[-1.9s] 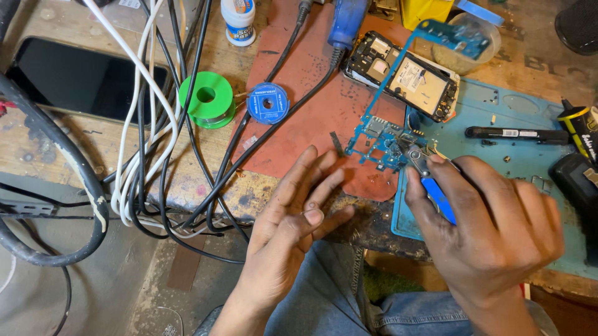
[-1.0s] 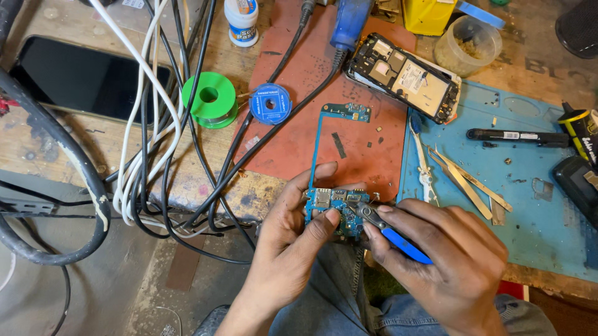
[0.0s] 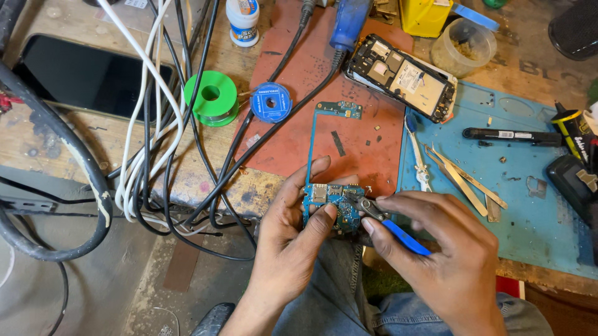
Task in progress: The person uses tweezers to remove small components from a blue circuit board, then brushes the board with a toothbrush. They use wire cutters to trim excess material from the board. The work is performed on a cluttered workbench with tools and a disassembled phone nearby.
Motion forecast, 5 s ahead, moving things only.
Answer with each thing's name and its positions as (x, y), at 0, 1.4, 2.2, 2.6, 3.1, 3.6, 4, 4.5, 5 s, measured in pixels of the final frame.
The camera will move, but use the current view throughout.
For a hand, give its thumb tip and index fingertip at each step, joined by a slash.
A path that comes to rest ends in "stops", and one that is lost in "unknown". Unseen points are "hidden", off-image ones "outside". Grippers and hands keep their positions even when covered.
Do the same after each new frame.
blue-handled wire cutters: (392, 228) (400, 226) (399, 219) (407, 231) (407, 257) (391, 247) (389, 235) (395, 231) (395, 225)
left hand: (332, 209)/(325, 162) (338, 217)/(339, 185) (336, 214)/(335, 189) (340, 214)/(337, 188) (339, 214)/(334, 184) (337, 208)/(329, 181) (339, 209)/(331, 181) (339, 212)/(334, 187) (340, 219)/(338, 187)
right hand: (374, 226)/(387, 200) (387, 232)/(388, 211) (397, 228)/(394, 210) (387, 226)/(402, 204) (387, 252)/(403, 224) (373, 239)/(392, 215) (371, 227)/(393, 202) (379, 222)/(396, 204) (379, 225)/(395, 205)

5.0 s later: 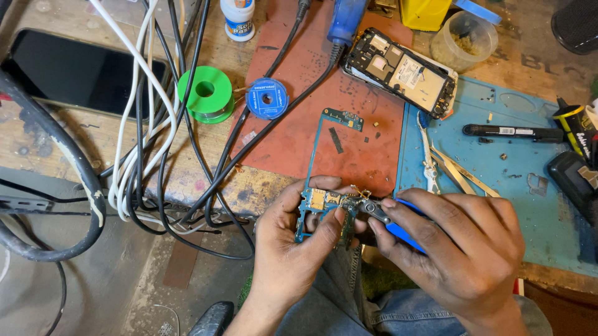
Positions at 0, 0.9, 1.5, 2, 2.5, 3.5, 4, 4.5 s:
blue circuit board: (326, 208) (331, 213) (325, 209) (324, 208) (331, 203) (339, 200) (335, 196) (333, 196)
blue-handled wire cutters: (394, 222) (413, 236) (407, 233) (403, 229) (404, 228) (430, 228) (415, 239) (410, 237)
right hand: (378, 223)/(394, 203) (393, 239)/(403, 214) (386, 234)/(398, 208) (387, 232)/(399, 210) (393, 231)/(402, 214) (412, 225)/(425, 197) (394, 233)/(408, 208) (390, 234)/(403, 205)

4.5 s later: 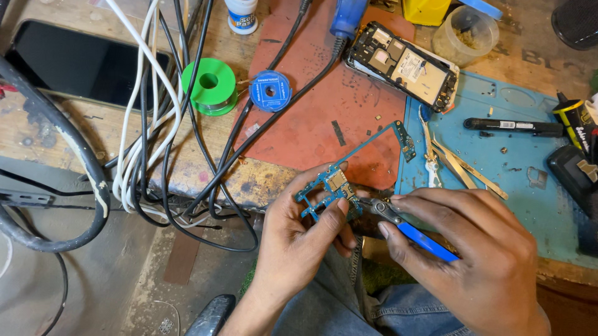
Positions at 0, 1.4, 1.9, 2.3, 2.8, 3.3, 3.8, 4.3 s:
blue-handled wire cutters: (411, 231) (419, 218) (432, 257) (424, 255) (439, 229) (472, 254) (433, 238) (479, 294)
left hand: (342, 206)/(341, 169) (329, 202)/(353, 195) (324, 196)/(347, 181) (324, 195)/(350, 184) (323, 196)/(348, 183) (322, 196)/(345, 180) stops
right hand: (391, 228)/(404, 198) (398, 230)/(397, 207) (414, 263)/(422, 239) (412, 262)/(419, 236) (428, 233)/(440, 209) (445, 253)/(458, 213) (404, 235)/(417, 212) (458, 290)/(459, 267)

